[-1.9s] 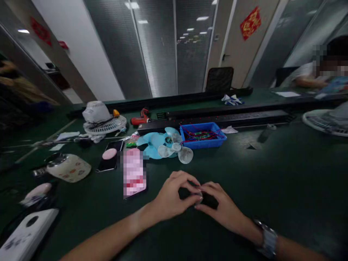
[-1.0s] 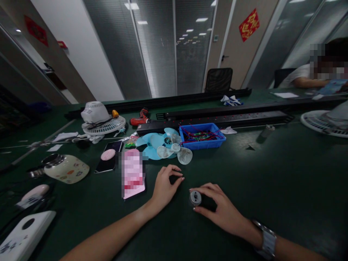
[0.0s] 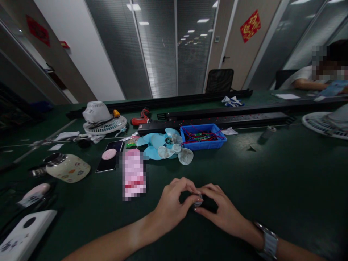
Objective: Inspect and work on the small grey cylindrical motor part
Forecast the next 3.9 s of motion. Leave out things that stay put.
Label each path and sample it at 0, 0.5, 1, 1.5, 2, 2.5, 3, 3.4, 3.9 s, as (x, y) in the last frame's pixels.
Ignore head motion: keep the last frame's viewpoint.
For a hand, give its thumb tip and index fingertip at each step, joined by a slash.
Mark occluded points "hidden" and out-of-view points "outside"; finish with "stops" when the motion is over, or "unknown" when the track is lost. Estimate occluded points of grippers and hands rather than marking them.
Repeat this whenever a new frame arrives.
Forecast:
left hand: (199, 197)/(198, 194) (196, 200)/(203, 193) (199, 197)/(194, 196) (197, 200)/(202, 195) (197, 199)/(200, 197) (228, 231)/(229, 227) (256, 229)/(240, 208) (250, 218)/(238, 202) (250, 215)/(243, 205)
right hand: (197, 208)/(193, 195) (197, 208)/(193, 196) (197, 208)/(192, 193) (197, 208)/(193, 196) (197, 191)/(201, 185) (191, 183)/(199, 178) (190, 181)/(197, 176) stops

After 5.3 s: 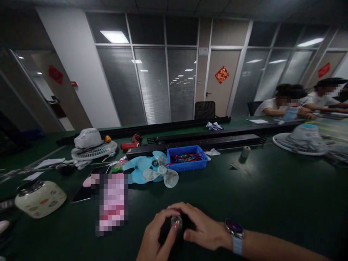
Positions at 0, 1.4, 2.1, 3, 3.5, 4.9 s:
small grey cylindrical motor: (176, 224) (180, 211) (181, 208) (179, 207) (179, 208) (183, 197)
left hand: (175, 225)/(180, 218) (165, 202)/(170, 196) (167, 209)/(171, 202) (177, 203)/(177, 197) (176, 204)/(178, 190) (179, 189)/(175, 178)
right hand: (181, 242)/(170, 211) (176, 221)/(178, 207) (178, 217)/(179, 204) (176, 219)/(176, 206) (175, 221)/(176, 205) (180, 205)/(179, 194)

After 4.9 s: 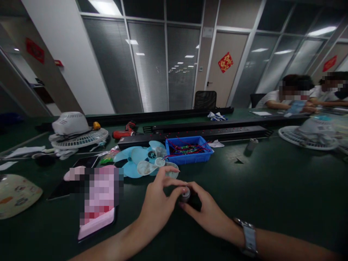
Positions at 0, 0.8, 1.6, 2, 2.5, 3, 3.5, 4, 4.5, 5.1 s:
left hand: (181, 187)/(177, 173) (184, 188)/(182, 180) (182, 192)/(183, 181) (179, 186)/(176, 181) (169, 195)/(170, 185) (173, 202)/(174, 188) (179, 215)/(174, 192) (185, 194)/(180, 178) (187, 198)/(187, 184) (192, 204)/(192, 188)
right hand: (182, 204)/(180, 191) (182, 205)/(180, 192) (182, 205)/(179, 191) (182, 207)/(179, 191) (185, 200)/(183, 186) (187, 202)/(183, 186) (198, 203)/(193, 192) (185, 221)/(175, 229) (205, 199)/(194, 206) (197, 189)/(195, 183)

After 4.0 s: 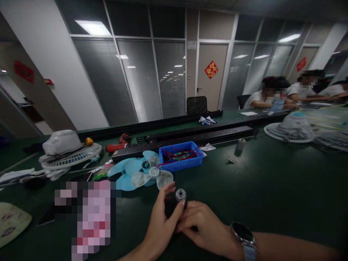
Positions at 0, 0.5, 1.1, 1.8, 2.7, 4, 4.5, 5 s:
left hand: (178, 202)/(173, 186) (181, 206)/(181, 191) (186, 211)/(185, 195) stops
right hand: (180, 230)/(170, 240) (198, 205)/(188, 213) (187, 196)/(185, 189) (181, 204)/(176, 190) (186, 196)/(185, 191) (181, 200)/(178, 197) (182, 202)/(179, 199) (191, 194)/(189, 191)

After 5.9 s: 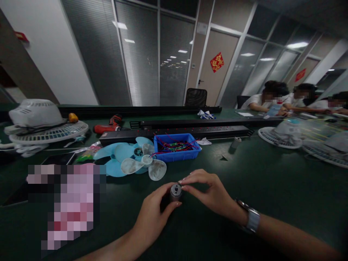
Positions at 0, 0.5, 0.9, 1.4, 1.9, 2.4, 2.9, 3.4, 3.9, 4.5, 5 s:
right hand: (185, 190)/(180, 184) (178, 191)/(172, 184) (178, 199)/(171, 183) (182, 185)/(184, 184) (199, 202)/(195, 193) (175, 196)/(172, 188) (177, 190)/(175, 184) (181, 194)/(178, 187) (185, 185)/(184, 180) (182, 187)/(180, 182) (177, 190)/(177, 185)

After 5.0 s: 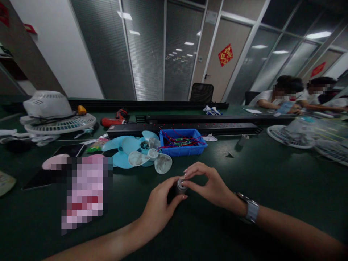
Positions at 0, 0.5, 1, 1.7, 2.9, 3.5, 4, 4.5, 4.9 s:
right hand: (183, 184)/(184, 179) (189, 184)/(185, 178) (186, 180)/(184, 176) (183, 185)/(180, 180) (184, 190)/(179, 175) (183, 183)/(180, 178) (200, 184)/(198, 177) (183, 185)/(179, 181) (183, 183)/(179, 178)

